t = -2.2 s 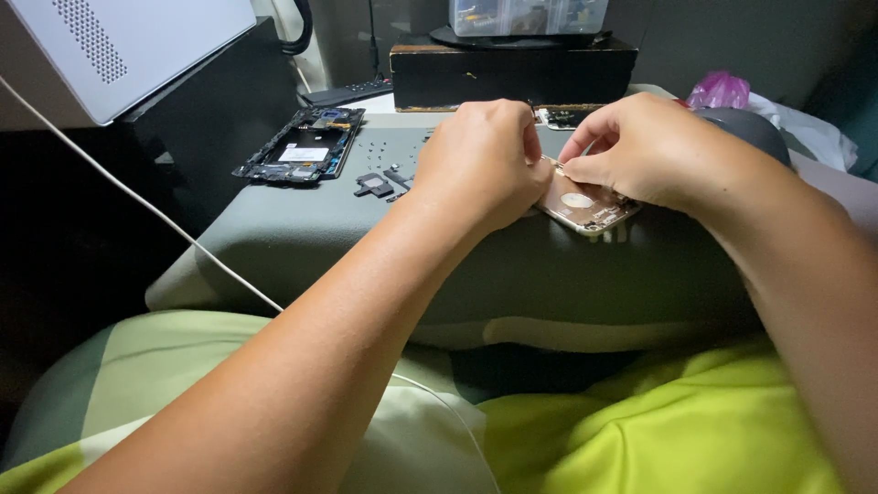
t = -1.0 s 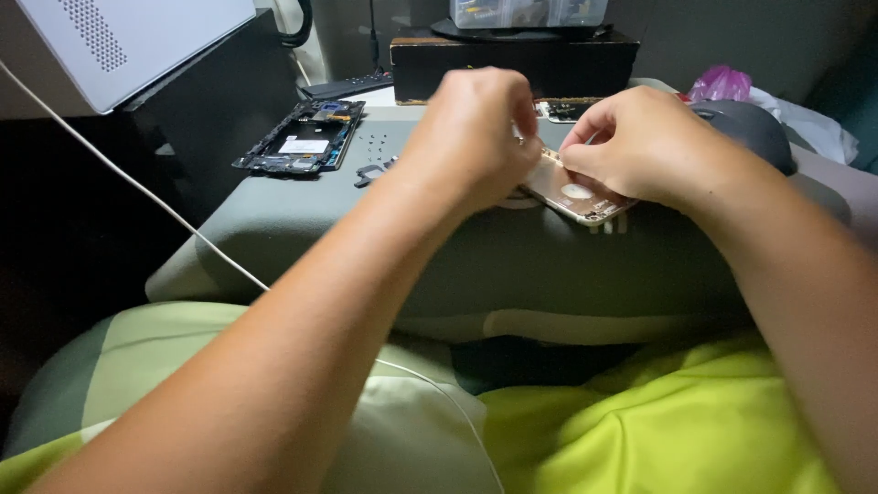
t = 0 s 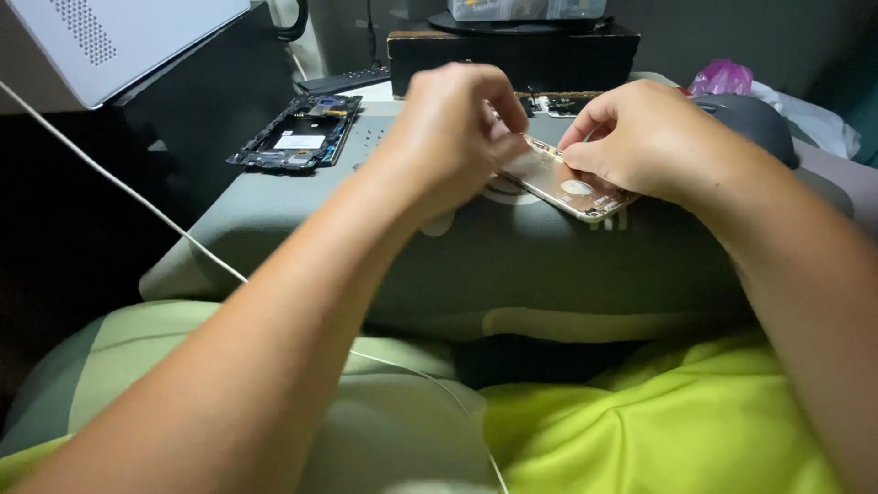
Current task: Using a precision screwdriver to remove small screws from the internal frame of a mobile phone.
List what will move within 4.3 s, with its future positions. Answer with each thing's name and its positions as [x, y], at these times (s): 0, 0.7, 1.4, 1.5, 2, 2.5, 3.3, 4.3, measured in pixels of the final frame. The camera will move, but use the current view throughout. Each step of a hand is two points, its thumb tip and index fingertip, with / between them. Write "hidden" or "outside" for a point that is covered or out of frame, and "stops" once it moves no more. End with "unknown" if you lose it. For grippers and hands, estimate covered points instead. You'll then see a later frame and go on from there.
left hand: [520, 142]/[519, 136] [527, 150]/[526, 142] [520, 156]/[537, 144] [520, 154]/[535, 147] [520, 153]/[538, 146] [532, 136]/[521, 143] [523, 131]/[524, 138] [534, 152]/[530, 130]

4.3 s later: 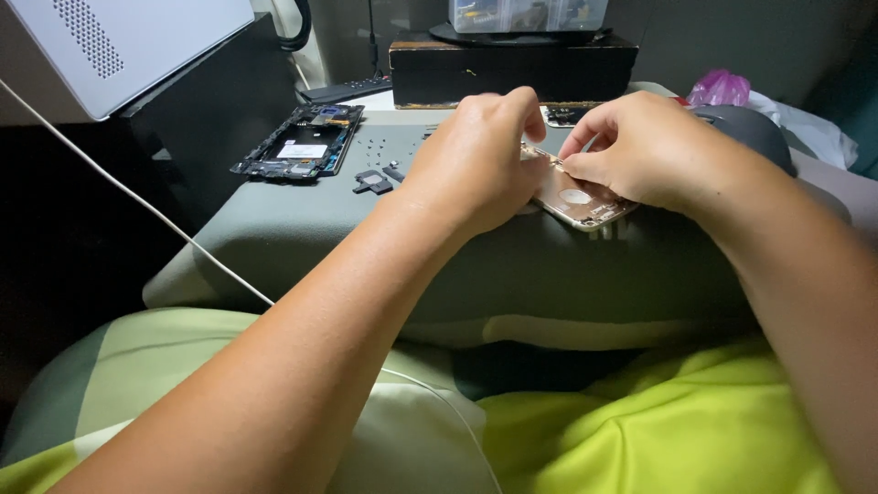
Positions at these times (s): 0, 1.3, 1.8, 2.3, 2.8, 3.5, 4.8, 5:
left hand: [535, 162]/[530, 141] [526, 161]/[532, 142] [526, 167]/[530, 139] [525, 166]/[529, 144] [413, 127]/[441, 138] [393, 76]/[394, 85] [421, 118]/[412, 117] [508, 114]/[506, 111]

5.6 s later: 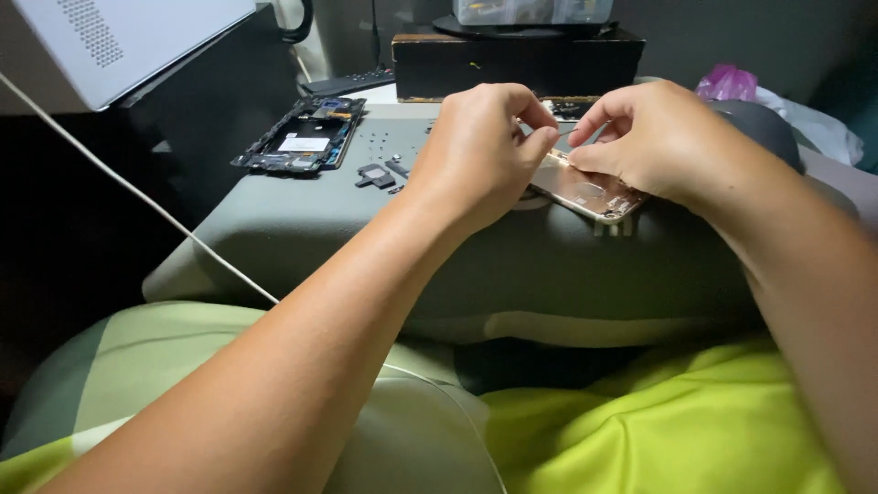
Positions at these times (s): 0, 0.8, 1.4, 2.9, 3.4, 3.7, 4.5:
brass-colored precision screwdriver: [523, 126] [526, 125] [531, 133] [532, 138] [533, 133] [538, 137] hidden
left hand: [547, 132]/[551, 142] [524, 133]/[544, 134] [530, 137]/[546, 138] [525, 140]/[548, 149] [543, 136]/[550, 139] [544, 143]/[557, 149] [547, 143]/[557, 155]

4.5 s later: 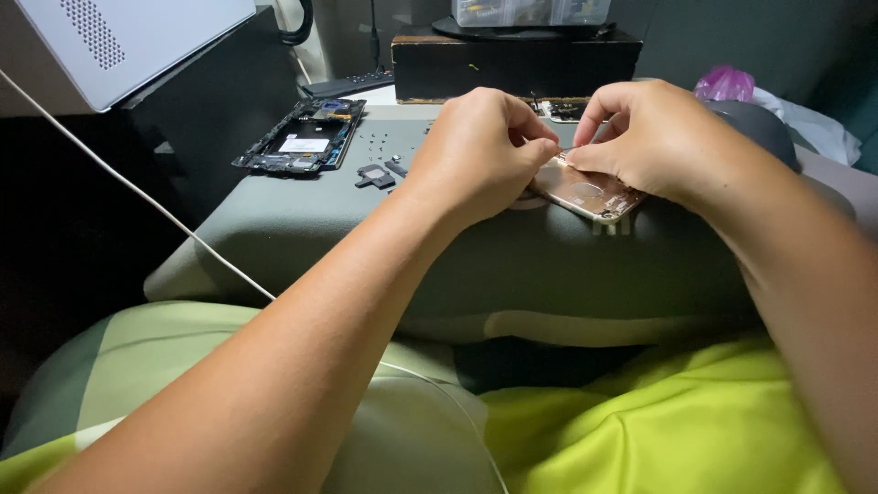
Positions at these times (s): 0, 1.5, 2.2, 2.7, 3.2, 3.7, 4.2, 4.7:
left hand: [544, 144]/[555, 155] [542, 144]/[555, 155] [549, 143]/[557, 153] [541, 130]/[549, 137] [513, 150]/[527, 164] [526, 155]/[532, 165] [526, 156]/[532, 164] [525, 162]/[537, 145]
right hand: [561, 161]/[579, 161] [562, 164]/[582, 163] [563, 163]/[580, 162] [570, 161]/[568, 176] stops

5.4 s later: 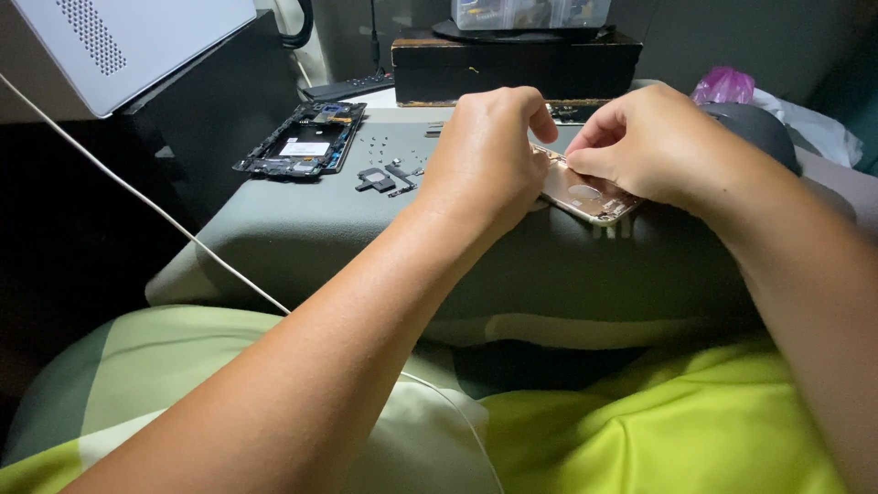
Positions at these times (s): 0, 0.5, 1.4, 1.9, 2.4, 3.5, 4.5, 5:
rose-gold phone housing: [568, 187] [567, 185] [567, 186] [568, 186] [568, 186] [564, 181] [551, 178] [550, 177]
brass-colored precision screwdriver: hidden hidden hidden hidden hidden hidden [362, 33] [353, 72]
left hand: [519, 159]/[544, 143] [532, 166]/[538, 151] [536, 162]/[540, 154] [530, 160]/[542, 158] [528, 161]/[545, 154] [520, 146]/[538, 142] [359, 24]/[347, 45] [339, 69]/[323, 66]
right hand: [570, 166]/[571, 175] [575, 161]/[572, 174] [591, 155]/[581, 172] [587, 156]/[582, 173] [582, 158]/[579, 168] [576, 169]/[575, 174] [574, 158]/[568, 169] [572, 152]/[569, 166]

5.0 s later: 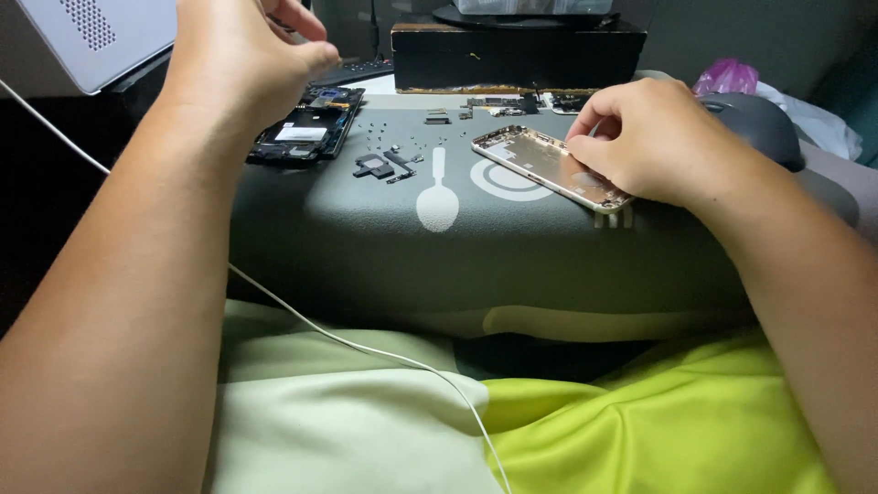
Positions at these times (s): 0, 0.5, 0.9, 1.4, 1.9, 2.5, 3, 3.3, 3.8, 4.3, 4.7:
brass-colored precision screwdriver: [354, 54] [345, 95] [361, 123] [377, 99] [414, 94] [444, 60] [442, 59] [440, 56] [442, 59] [482, 123] [496, 121]
left hand: [339, 51]/[323, 48] [385, 100]/[365, 99] [390, 127]/[366, 121] [408, 101]/[389, 85] [424, 35]/[427, 37] outside outside/[432, 0] outside outside/[436, 11] [503, 132]/[499, 140] [514, 127]/[510, 135]
right hand: [575, 141]/[572, 156] [574, 144]/[571, 156] [574, 144]/[573, 157] [565, 128]/[567, 136] [553, 133]/[546, 139] [509, 127]/[521, 124] [511, 124]/[527, 120] [512, 125]/[527, 119] [514, 129]/[527, 120] [536, 132]/[548, 124] [553, 148]/[554, 113]

